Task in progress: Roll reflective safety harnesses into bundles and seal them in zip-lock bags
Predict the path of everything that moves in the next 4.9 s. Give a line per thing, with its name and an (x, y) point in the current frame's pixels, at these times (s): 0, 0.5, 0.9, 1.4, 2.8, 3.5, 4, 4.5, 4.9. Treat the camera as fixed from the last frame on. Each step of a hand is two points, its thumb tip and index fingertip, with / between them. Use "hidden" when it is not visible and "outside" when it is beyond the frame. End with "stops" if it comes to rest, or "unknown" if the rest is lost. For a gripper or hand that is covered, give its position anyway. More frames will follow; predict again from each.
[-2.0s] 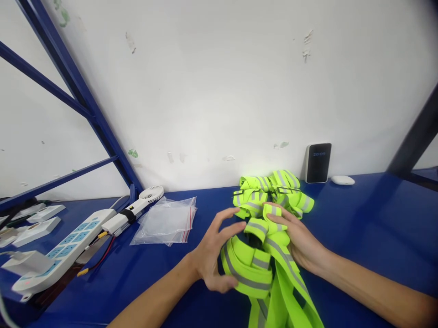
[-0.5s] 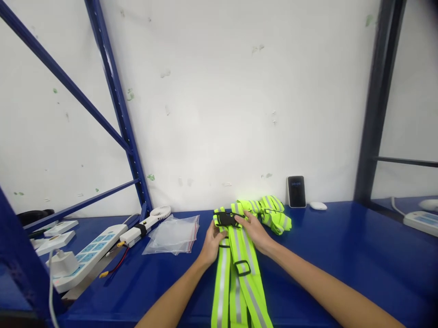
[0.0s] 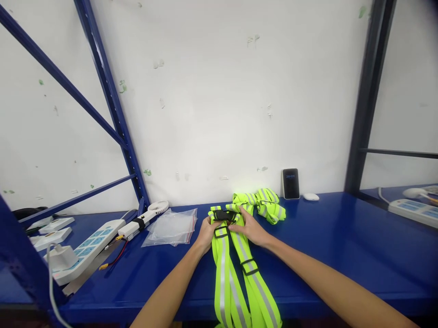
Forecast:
left hand: (225, 222)/(225, 218) (224, 224)/(225, 219) (227, 221)/(225, 216) (232, 226)/(229, 219) (234, 226)/(234, 219) (231, 223)/(230, 217) (232, 222)/(231, 213) (220, 216)/(229, 215) (230, 220)/(232, 216)
right hand: (230, 226)/(232, 206) (232, 221)/(229, 220) (233, 221)/(233, 207) (234, 222)/(233, 211) (237, 222)/(240, 199) (235, 224)/(232, 210) (234, 217)/(235, 222) (237, 211)/(237, 217) (239, 210)/(239, 217)

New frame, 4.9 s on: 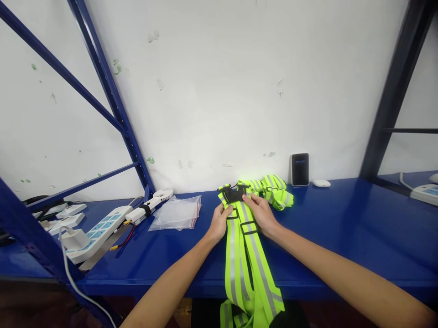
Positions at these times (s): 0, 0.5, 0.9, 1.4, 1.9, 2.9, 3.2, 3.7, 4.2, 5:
neon yellow reflective safety harness: (244, 246) (246, 249) (247, 247) (248, 249) (247, 250) (242, 254) (242, 250) (243, 251) (239, 252) (235, 250)
left hand: (234, 206)/(236, 202) (237, 211)/(234, 203) (233, 206)/(236, 199) (240, 211)/(241, 203) (236, 208)/(235, 200) (234, 210)/(233, 206) (236, 211)/(237, 203) (243, 215)/(243, 206) (241, 215)/(241, 208) (239, 212)/(239, 208)
right hand: (244, 196)/(244, 203) (244, 199)/(247, 204) (247, 197)/(248, 199) (244, 200)/(244, 198) (243, 201)/(243, 189) (241, 206)/(238, 203) (241, 202)/(240, 197) (241, 203)/(240, 186) (240, 207)/(238, 192) (244, 204)/(243, 195)

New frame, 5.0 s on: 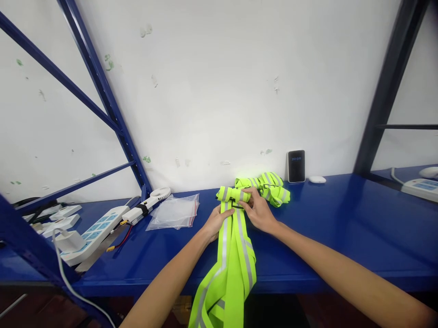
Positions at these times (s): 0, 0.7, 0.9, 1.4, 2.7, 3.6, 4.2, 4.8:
neon yellow reflective safety harness: (234, 248) (232, 250) (233, 248) (233, 249) (228, 245) (234, 243) (232, 237) (231, 234)
left hand: (237, 210)/(237, 206) (241, 212)/(239, 214) (241, 214)/(240, 216) (239, 210)/(236, 207) (228, 205)/(229, 200) (228, 207)/(222, 197) (220, 203)/(223, 191) (231, 206)/(234, 200)
right hand: (242, 202)/(241, 193) (240, 200)/(238, 187) (241, 200)/(239, 188) (242, 203)/(238, 193) (238, 206)/(239, 191) (240, 203)/(235, 189) (241, 209)/(237, 197) (244, 212)/(237, 193)

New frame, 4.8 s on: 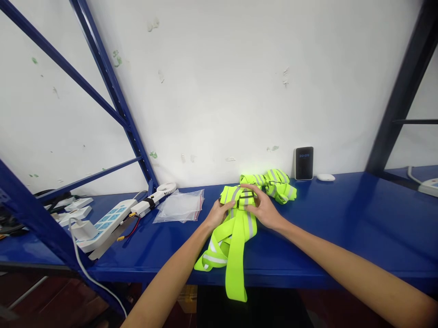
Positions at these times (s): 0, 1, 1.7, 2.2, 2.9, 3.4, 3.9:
neon yellow reflective safety harness: (235, 228) (236, 226) (236, 225) (236, 221) (239, 214) (242, 201) (242, 202)
left hand: (236, 201)/(239, 195) (237, 204)/(235, 195) (243, 216)/(244, 210) (233, 201)/(240, 203) (235, 212)/(238, 200) (241, 210)/(241, 202) (241, 207)/(242, 199)
right hand: (248, 207)/(241, 188) (242, 206)/(239, 188) (243, 204)/(236, 190) (246, 207)/(238, 199) (242, 202)/(241, 188) (244, 198)/(250, 181) (246, 195)/(251, 183)

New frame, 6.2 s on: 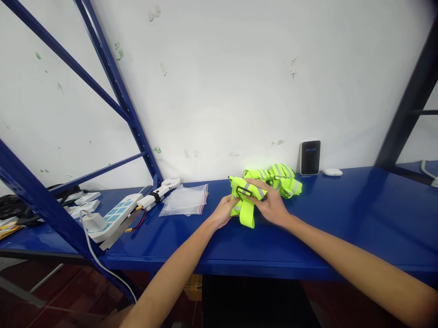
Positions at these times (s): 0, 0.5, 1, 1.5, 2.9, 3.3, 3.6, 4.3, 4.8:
left hand: (243, 197)/(244, 199) (233, 197)/(231, 184) (230, 198)/(244, 190) (246, 204)/(244, 195) (243, 199)/(238, 202) (241, 202)/(238, 203) (248, 203)/(236, 204) (247, 200)/(238, 204) (240, 193)/(239, 195)
right hand: (250, 196)/(245, 180) (255, 204)/(241, 187) (248, 193)/(247, 185) (254, 183)/(251, 185) (249, 189)/(245, 188) (252, 189)/(249, 190) (252, 187)/(255, 198) (252, 189)/(248, 188) (242, 195)/(243, 187)

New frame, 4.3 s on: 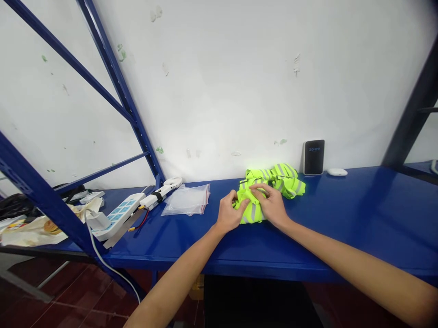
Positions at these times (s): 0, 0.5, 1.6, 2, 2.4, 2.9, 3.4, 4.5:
neon yellow reflective safety harness: (249, 204) (247, 198) (255, 189) (253, 194) (248, 199) (244, 201) (243, 204) (238, 204)
left hand: (249, 200)/(239, 204) (242, 193)/(241, 195) (248, 201)/(241, 201) (247, 200)/(238, 188) (241, 192)/(241, 192) (236, 192)/(230, 189) (236, 193)/(237, 194) (216, 187)/(213, 179)
right hand: (254, 189)/(250, 188) (244, 195)/(245, 187) (266, 178)/(263, 177) (258, 184)/(256, 175) (248, 195)/(247, 187) (244, 198)/(238, 188) (242, 210)/(237, 190) (244, 218)/(236, 191)

